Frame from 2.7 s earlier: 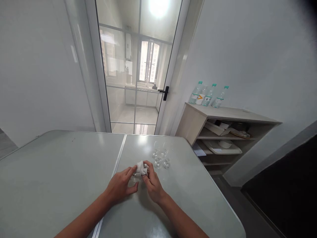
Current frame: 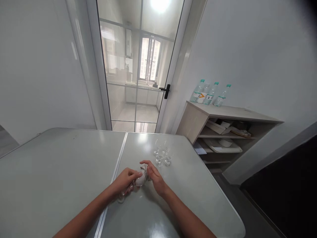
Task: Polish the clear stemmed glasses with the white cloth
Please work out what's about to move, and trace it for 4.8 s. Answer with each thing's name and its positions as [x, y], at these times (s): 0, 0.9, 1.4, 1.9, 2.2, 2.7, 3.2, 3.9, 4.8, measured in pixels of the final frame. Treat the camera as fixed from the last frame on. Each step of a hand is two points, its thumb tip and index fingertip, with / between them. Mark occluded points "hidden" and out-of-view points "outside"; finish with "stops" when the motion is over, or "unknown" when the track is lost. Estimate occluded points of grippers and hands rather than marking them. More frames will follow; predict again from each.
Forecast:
clear stemmed glass: [135, 183] [135, 185] [139, 175] [136, 176] [139, 175] [137, 175] [133, 186] [131, 186] [135, 184]
left hand: [143, 174]/[140, 187] [142, 175]/[140, 189] [141, 181]/[141, 169] [137, 181]/[138, 170] [141, 181]/[140, 170] [141, 180]/[139, 176] [141, 171]/[138, 190] [139, 170]/[135, 190] [139, 169]/[139, 188]
right hand: [148, 168]/[141, 166] [146, 184]/[140, 174] [150, 166]/[143, 162] [145, 173]/[139, 167] [151, 163]/[144, 163] [146, 170]/[142, 163] [147, 174]/[141, 166] [147, 173]/[139, 168] [151, 169]/[143, 166]

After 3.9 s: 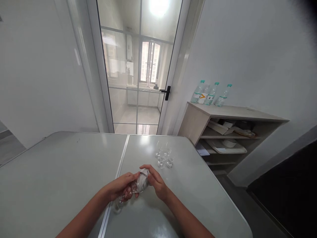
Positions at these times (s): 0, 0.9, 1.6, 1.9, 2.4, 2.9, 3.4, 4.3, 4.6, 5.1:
white cloth: [142, 179] [145, 178] [146, 178] [144, 174] [150, 171] [160, 160] [145, 169] [140, 167] [146, 169] [149, 167]
clear stemmed glass: [133, 188] [137, 186] [138, 187] [140, 177] [144, 174] [144, 177] [147, 183] [141, 174] [146, 178] [146, 170]
left hand: [141, 172]/[137, 192] [142, 170]/[141, 190] [143, 172]/[142, 194] [144, 181]/[142, 170] [144, 180]/[143, 170] [143, 185]/[140, 179] [145, 191]/[137, 188] [137, 176]/[135, 181] [141, 182]/[140, 184] [141, 173]/[138, 177]
right hand: [149, 174]/[141, 170] [153, 171]/[145, 167] [152, 170]/[148, 172] [149, 168]/[146, 166] [154, 165]/[153, 164] [164, 161]/[161, 155] [152, 166]/[148, 171] [142, 180]/[135, 171] [148, 167]/[147, 172] [157, 163]/[152, 158]

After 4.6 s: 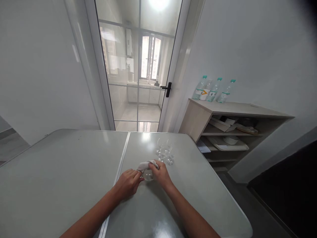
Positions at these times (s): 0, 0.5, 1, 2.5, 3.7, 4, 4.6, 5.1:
white cloth: [146, 166] [150, 164] [147, 168] [135, 171] [140, 174] [138, 173] [133, 184] [131, 186]
clear stemmed glass: [146, 175] [146, 166] [145, 175] [139, 160] [136, 165] [132, 165] [136, 168] [136, 166]
left hand: [142, 178]/[141, 180] [142, 170]/[139, 173] [142, 179]/[142, 183] [140, 173]/[141, 170] [136, 164]/[138, 157] [131, 160]/[133, 154] [139, 171]/[140, 159] [134, 167]/[137, 157]
right hand: [149, 164]/[147, 169] [158, 160]/[152, 155] [148, 166]/[147, 172] [143, 180]/[135, 170] [139, 175]/[136, 178] [142, 173]/[137, 170] [136, 179]/[134, 174] [139, 179]/[141, 174]

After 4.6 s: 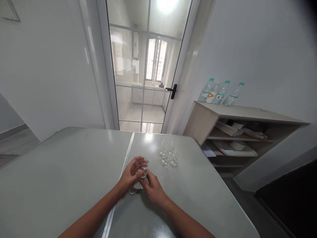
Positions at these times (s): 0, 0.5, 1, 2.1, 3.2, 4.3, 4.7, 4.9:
white cloth: [137, 184] [135, 186] [135, 200] [137, 193] [149, 169] [146, 168] [147, 166] [147, 179]
clear stemmed glass: [141, 168] [140, 167] [140, 168] [140, 169] [135, 167] [145, 185] [145, 181] [141, 172]
left hand: [143, 171]/[144, 159] [138, 167]/[141, 157] [136, 167]/[142, 159] [136, 173]/[141, 159] [136, 176]/[133, 158] [147, 193]/[149, 178] [146, 190]/[148, 175] [143, 180]/[141, 162]
right hand: [140, 179]/[138, 174] [142, 179]/[145, 175] [145, 186]/[146, 181] [141, 184]/[146, 184] [157, 164]/[155, 162] [150, 172]/[151, 167] [150, 170]/[150, 164] [149, 169]/[148, 172]

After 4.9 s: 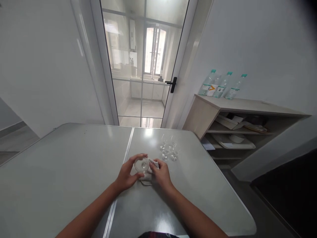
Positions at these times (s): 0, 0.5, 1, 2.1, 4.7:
white cloth: [148, 173] [144, 177] [143, 179] [136, 207] [136, 213]
clear stemmed glass: [142, 166] [99, 146] [99, 144] hidden hidden
clear stemmed glass: [165, 152] [165, 152] [165, 152] [157, 147] [159, 148]
clear stemmed glass: [163, 142] [163, 142] [163, 142] [163, 142] [166, 149]
left hand: [144, 174]/[141, 156] [106, 142]/[95, 137] [107, 144]/[93, 136] [156, 155]/[152, 149] [162, 148]/[163, 145]
right hand: [150, 164]/[149, 166] [146, 172]/[145, 174] [146, 173]/[144, 175] [138, 209]/[132, 205] [134, 215]/[131, 207]

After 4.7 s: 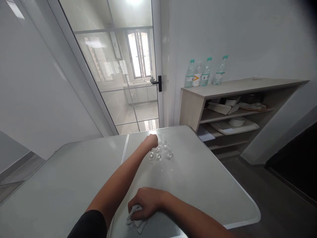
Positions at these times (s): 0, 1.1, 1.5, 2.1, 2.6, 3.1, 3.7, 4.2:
white cloth: [136, 219] [137, 218] [136, 217] [136, 216] [138, 217] [138, 218] [139, 219] [134, 200]
clear stemmed glass: [152, 150] [84, 168] [83, 167] [83, 167] [83, 167] [83, 167] hidden hidden
clear stemmed glass: [158, 150] [90, 166] [91, 166] [91, 166] [91, 166] [91, 166] hidden hidden
clear stemmed glass: [169, 150] [169, 150] [169, 150] [169, 150] [168, 155] [93, 206] [69, 192] [54, 192]
clear stemmed glass: [165, 141] [165, 141] [165, 141] [165, 147] [165, 154] [82, 208] [62, 194] [46, 193]
left hand: [157, 149]/[157, 146] [85, 164]/[85, 163] [82, 153]/[79, 150] [172, 145]/[170, 141] [163, 145]/[165, 148] [81, 197]/[84, 200] [70, 185]/[71, 185] [70, 183]/[62, 191]
right hand: [134, 222]/[131, 214] [134, 221]/[131, 215] [133, 221]/[131, 215] [133, 221]/[131, 214] [135, 219]/[132, 214] [137, 218]/[134, 217] [138, 218]/[135, 218] [135, 186]/[136, 188]

